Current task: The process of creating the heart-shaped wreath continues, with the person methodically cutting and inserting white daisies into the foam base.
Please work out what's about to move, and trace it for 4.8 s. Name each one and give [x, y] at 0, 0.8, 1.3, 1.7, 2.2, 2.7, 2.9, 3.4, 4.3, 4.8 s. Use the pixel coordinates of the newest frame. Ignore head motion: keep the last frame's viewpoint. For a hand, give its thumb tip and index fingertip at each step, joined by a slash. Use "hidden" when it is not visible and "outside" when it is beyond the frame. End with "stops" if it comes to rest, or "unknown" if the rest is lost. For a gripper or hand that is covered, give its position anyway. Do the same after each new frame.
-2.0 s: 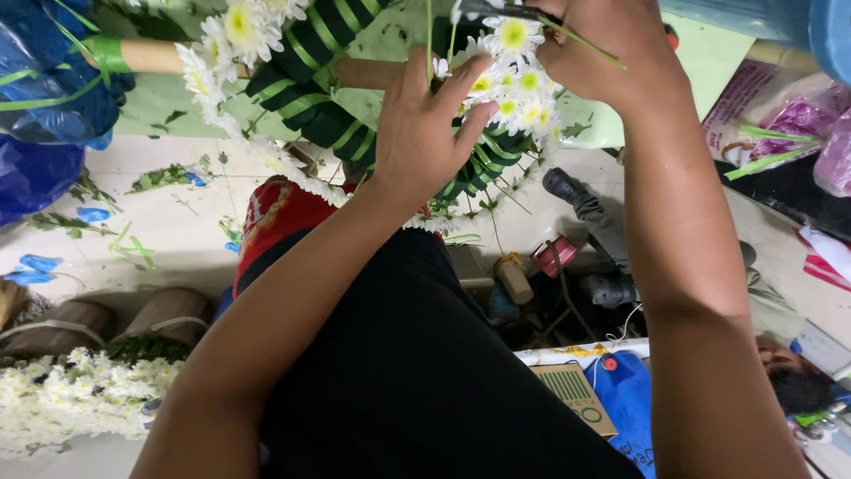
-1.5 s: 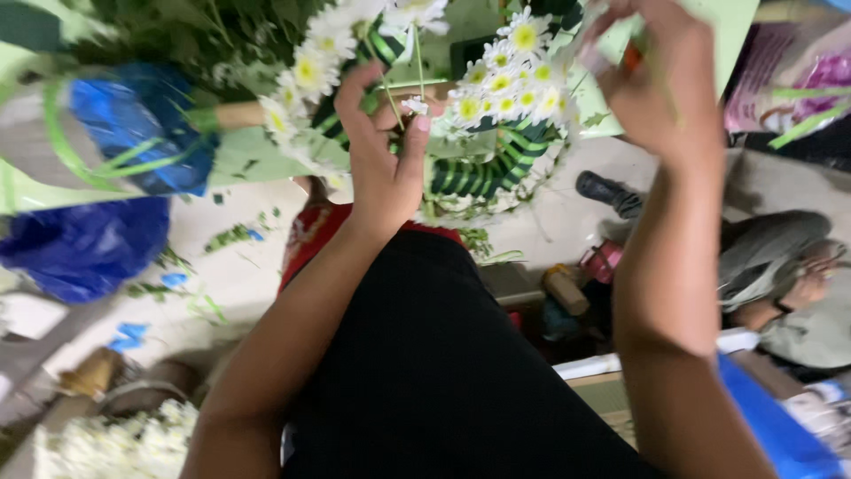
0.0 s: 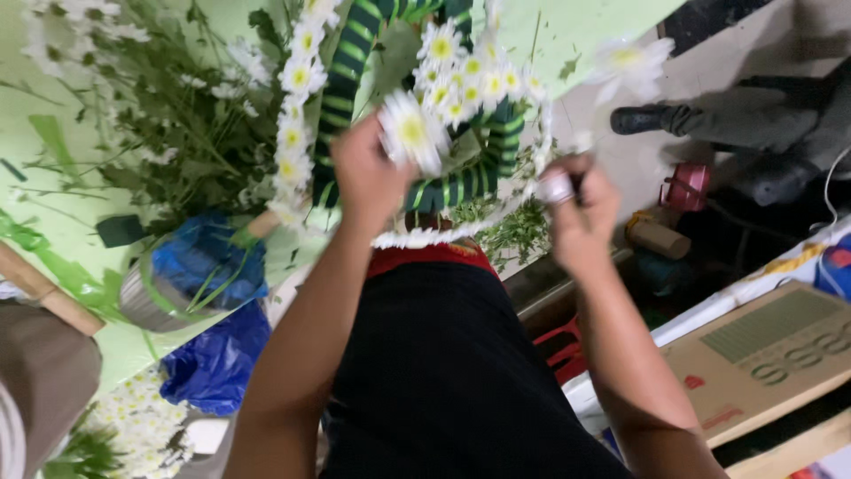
orange utility knife: [574, 186] [589, 80] [627, 102] [511, 257] [497, 260] [483, 263] [544, 170] [484, 24] [484, 12] hidden
thin daisy stem: [585, 153] [601, 41] [643, 77] [517, 265] [497, 281] hidden hidden hidden hidden hidden
white daisy: [412, 130] [433, 21] stops
white daisy: [628, 64] outside outside [440, 192] [360, 275] [444, 226] [375, 71] [386, 20] [405, 24] [405, 30]
left hand: [420, 146]/[416, 136] [423, 32]/[433, 10] [415, 20]/outside [481, 220]/[476, 214] [399, 308]/[387, 295] [457, 248]/[448, 222] [386, 100]/[382, 91] [396, 29]/[393, 11] [401, 31]/[411, 11] [393, 41]/[388, 57]
right hand: [547, 175]/[542, 183] [572, 52]/[583, 39] [620, 70]/[644, 32] [490, 248]/[477, 226] [473, 317]/[482, 278] [483, 299]/[482, 260] [513, 175]/[522, 176] [443, 31]/[459, 3] [451, 28]/[469, 20] [450, 30]/outside

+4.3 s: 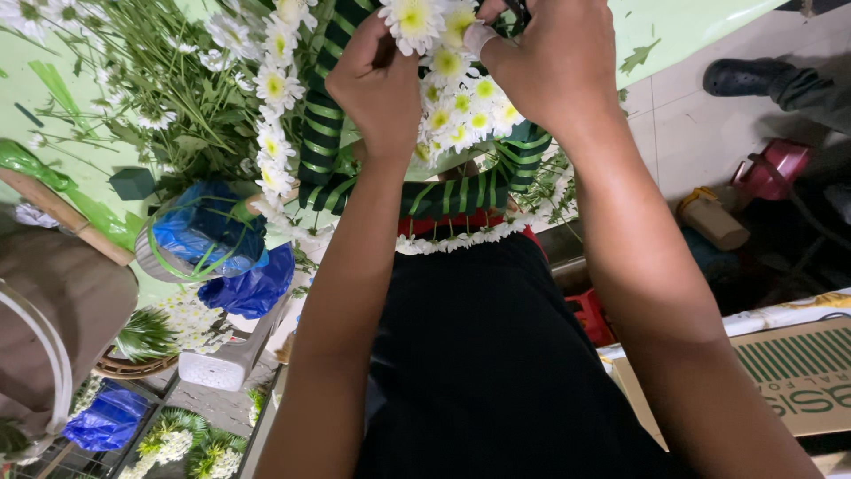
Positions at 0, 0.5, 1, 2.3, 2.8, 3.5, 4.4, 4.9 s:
orange utility knife: [519, 13] hidden hidden [476, 343] [296, 344] [425, 327] [669, 124] [683, 136]
leafy white daisy sprig: hidden hidden hidden outside [56, 280] [449, 248] [697, 15] [697, 26]
white daisy: [414, 19] [418, 17] hidden hidden hidden hidden outside outside
white daisy: hidden hidden hidden hidden hidden [380, 291] [389, 5] outside
left hand: [408, 27]/[418, 9] [404, 26]/[390, 57] [400, 32]/outside outside [151, 336]/[132, 325] [402, 308]/[391, 289] [380, 24]/outside [376, 12]/outside
right hand: [474, 27]/[495, 25] [477, 20]/outside unknown

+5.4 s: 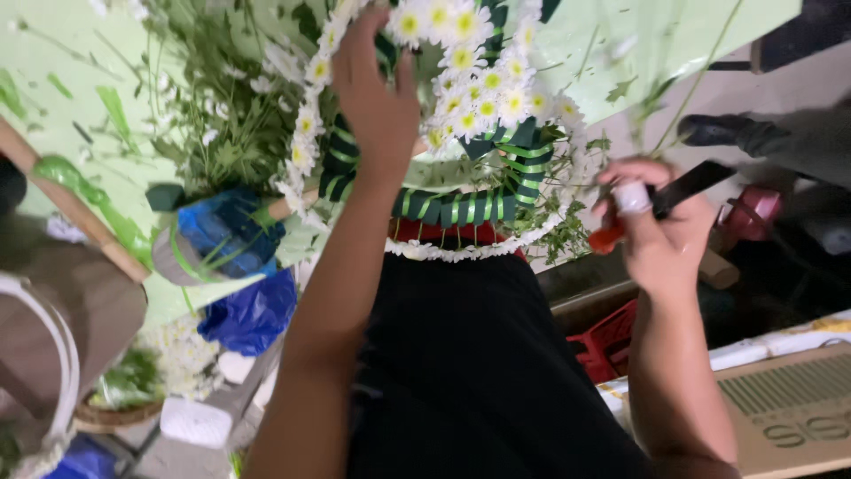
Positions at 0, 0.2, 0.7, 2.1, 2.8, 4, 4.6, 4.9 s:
orange utility knife: [661, 202] [589, 267] [480, 345] hidden [578, 132] [558, 305] [508, 343] [377, 339]
leafy white daisy sprig: [658, 100] [548, 145] [468, 280] [657, 94] [563, 70] [555, 213] [555, 299] [410, 278]
white daisy: hidden hidden hidden hidden hidden hidden [235, 293] [324, 259]
left hand: [413, 57]/[395, 22] [503, 180]/[504, 123] [434, 298]/[447, 260] [388, 90]/[383, 66] [373, 74]/[388, 55] [425, 234]/[440, 216] [279, 324]/[290, 316] [353, 294]/[344, 278]
right hand: [623, 185]/[606, 177] [557, 257]/[538, 254] [457, 333]/[475, 307] [597, 125]/[599, 124] [564, 147]/[553, 141] [518, 286]/[518, 283] [483, 313]/[507, 318] [359, 371]/[387, 323]

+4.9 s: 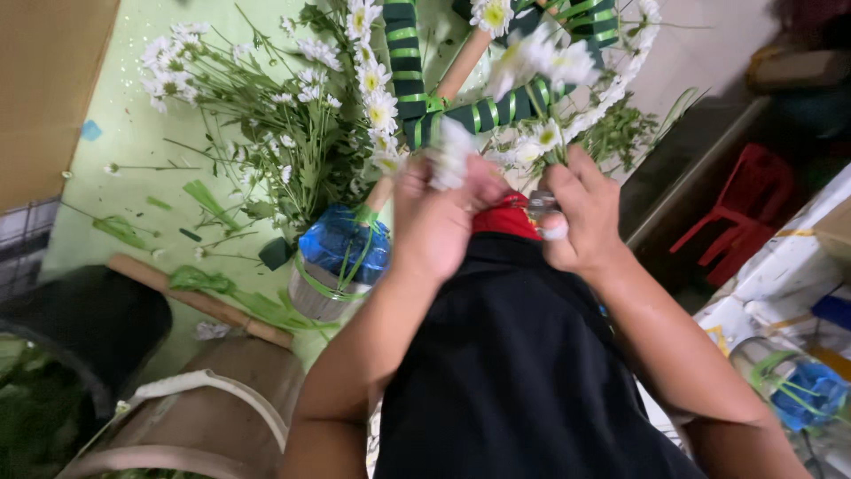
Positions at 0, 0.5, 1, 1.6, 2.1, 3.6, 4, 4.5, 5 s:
orange utility knife: [545, 202] [541, 129] [542, 126] [543, 128] hidden [582, 100] [581, 104] [576, 109] [565, 114]
leafy white daisy sprig: [548, 113] [544, 52] [545, 52] [545, 52] [549, 118] [588, 119] [591, 120] [602, 129] [606, 137]
white daisy: [449, 153] outside outside outside [433, 3] stops
white daisy: hidden hidden outside outside [497, 70] [445, 36] [437, 39] [440, 49] [440, 49]
left hand: [495, 170]/[478, 160] [399, 13]/[402, 21] [399, 5]/[407, 6] [401, 7]/[407, 4] [532, 93]/[537, 82] [408, 52]/[425, 66] [414, 50]/[424, 49] [414, 46]/[421, 46] [420, 189]/[418, 183]
right hand: [550, 230]/[540, 194] [506, 124]/[513, 86] [516, 130]/[512, 85] [514, 131]/[513, 86] [556, 152]/[556, 137] [551, 100]/[538, 81] [555, 115]/[536, 83] [545, 111]/[534, 85] [553, 129]/[538, 103]

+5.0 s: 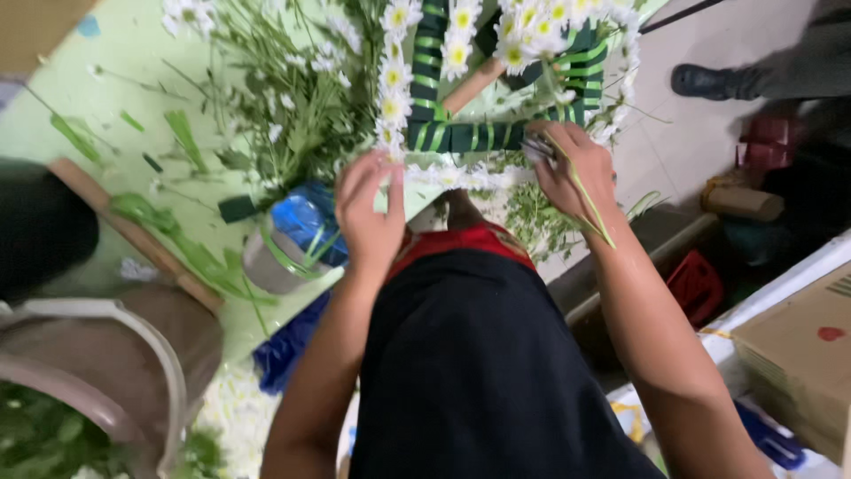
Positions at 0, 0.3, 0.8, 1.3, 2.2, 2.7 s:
orange utility knife: [545, 150] [490, 286] [524, 280] [549, 205] [547, 153] [549, 153]
leafy white daisy sprig: [576, 180] [526, 303] [546, 325] [576, 232] [539, 184] [540, 181]
white daisy: hidden [448, 225] [437, 241] [446, 167] [458, 95] [450, 92]
left hand: [401, 172]/[402, 165] [461, 240]/[456, 219] [463, 263]/[456, 261] [473, 170]/[460, 173] [429, 84]/[453, 83] [421, 89]/[441, 86]
right hand: [533, 162]/[525, 134] [491, 282]/[478, 268] [498, 293]/[513, 257] [549, 214]/[547, 200] [529, 158]/[517, 117] [528, 155]/[517, 116]

